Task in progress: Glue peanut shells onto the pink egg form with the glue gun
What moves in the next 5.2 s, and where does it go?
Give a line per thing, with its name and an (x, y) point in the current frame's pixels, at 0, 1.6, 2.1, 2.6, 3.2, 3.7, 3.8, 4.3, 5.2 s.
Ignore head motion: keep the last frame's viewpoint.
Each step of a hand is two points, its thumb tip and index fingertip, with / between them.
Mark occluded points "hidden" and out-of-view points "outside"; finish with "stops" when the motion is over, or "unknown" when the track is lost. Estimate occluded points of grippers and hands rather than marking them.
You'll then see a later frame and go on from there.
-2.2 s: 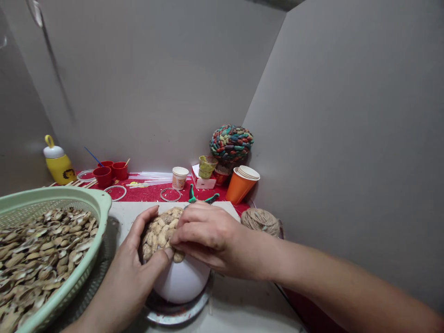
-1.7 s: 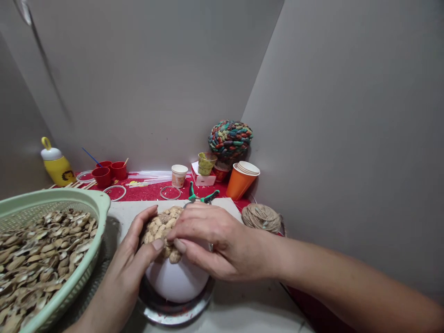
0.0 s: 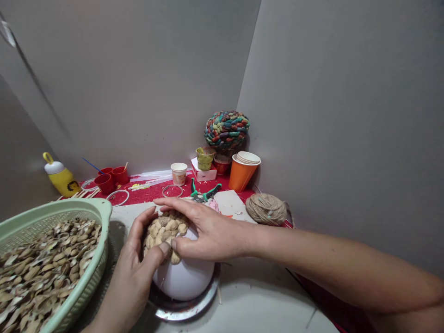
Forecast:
left hand: (164, 235)/(157, 210) (159, 309)/(178, 261) unknown
right hand: (176, 243)/(153, 203) (166, 201)/(155, 191) (178, 198)/(166, 201) (281, 189)/(241, 193) (148, 196)/(159, 214) (150, 202)/(159, 220) (150, 202)/(159, 220) (156, 198)/(156, 207) (160, 231)/(160, 232)

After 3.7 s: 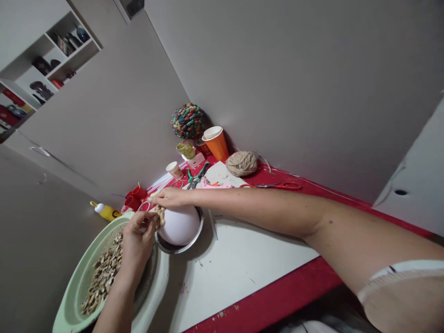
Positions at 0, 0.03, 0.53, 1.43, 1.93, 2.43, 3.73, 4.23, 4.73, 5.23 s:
left hand: (157, 217)/(158, 220) (157, 217)/(158, 220) (143, 239)/(148, 245) (169, 227)/(137, 215) (181, 228)/(152, 210) (185, 230)/(154, 210) (172, 228)/(156, 210) (168, 229)/(155, 211) (150, 230)/(141, 213) (217, 317)/(231, 302)
right hand: (148, 202)/(160, 210) (148, 202)/(160, 210) (149, 198)/(155, 204) (151, 213)/(152, 213) (154, 222)/(155, 222) (159, 224)/(161, 226) (161, 224)/(167, 228) (156, 222)/(160, 223) (177, 179)/(182, 178) (213, 198)/(213, 190)

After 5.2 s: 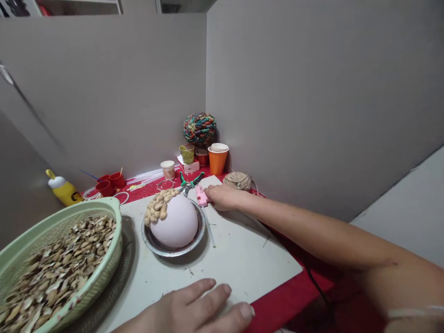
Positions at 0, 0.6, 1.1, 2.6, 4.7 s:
pink hot glue gun: (203, 196) (236, 144) (219, 148) (198, 203) (224, 119)
left hand: (229, 332)/(248, 314) (236, 331)/(244, 310) (208, 296)/(221, 285) (230, 328)/(216, 321) (214, 285)/(226, 258)
right hand: (207, 204)/(207, 197) (223, 157)/(218, 157) (196, 153)/(199, 160) (178, 224)/(168, 226) (190, 142)/(190, 148)

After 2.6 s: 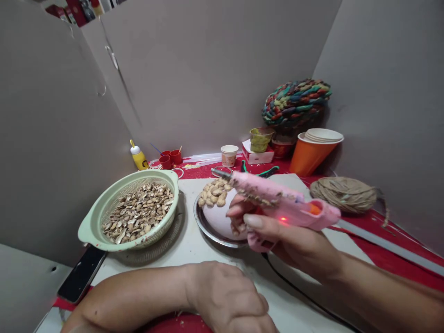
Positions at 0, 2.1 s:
left hand: outside/(262, 324) (271, 294)/(299, 278)
right hand: (245, 217)/(227, 213) (296, 116)/(293, 126)

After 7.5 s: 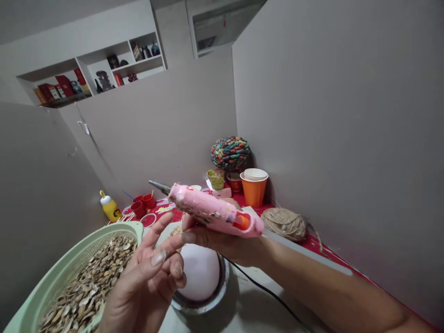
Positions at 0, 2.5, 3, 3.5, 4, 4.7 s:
pink hot glue gun: (213, 211) hidden hidden hidden (195, 217) (191, 204)
peanut shell piece: hidden hidden (91, 260) (155, 249) (172, 234) (178, 237)
left hand: (167, 255)/(166, 216) (101, 272)/(100, 271) (99, 258)/(96, 262) (152, 241)/(152, 235) (169, 225)/(166, 224) (173, 257)/(173, 245)

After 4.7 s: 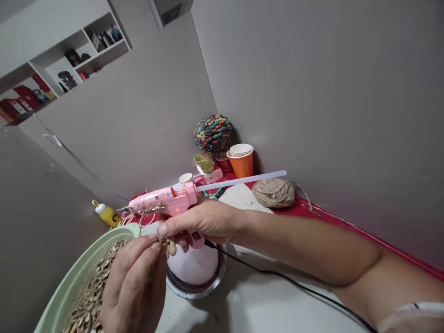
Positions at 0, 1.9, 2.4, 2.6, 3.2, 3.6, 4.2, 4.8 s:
pink hot glue gun: (166, 203) (167, 228) (171, 231) (173, 232) (169, 237) (171, 241) (200, 245) (194, 246)
peanut shell piece: (162, 239) (159, 259) (161, 266) (160, 268) (161, 267) (163, 264) (125, 238) (130, 238)
left hand: (165, 257)/(158, 247) (152, 257)/(148, 239) (153, 264)/(151, 250) (156, 266)/(152, 250) (156, 266)/(153, 258) (157, 261)/(153, 253) (125, 248)/(104, 238) (129, 245)/(103, 240)
right hand: (153, 239)/(169, 235) (155, 270)/(168, 244) unknown

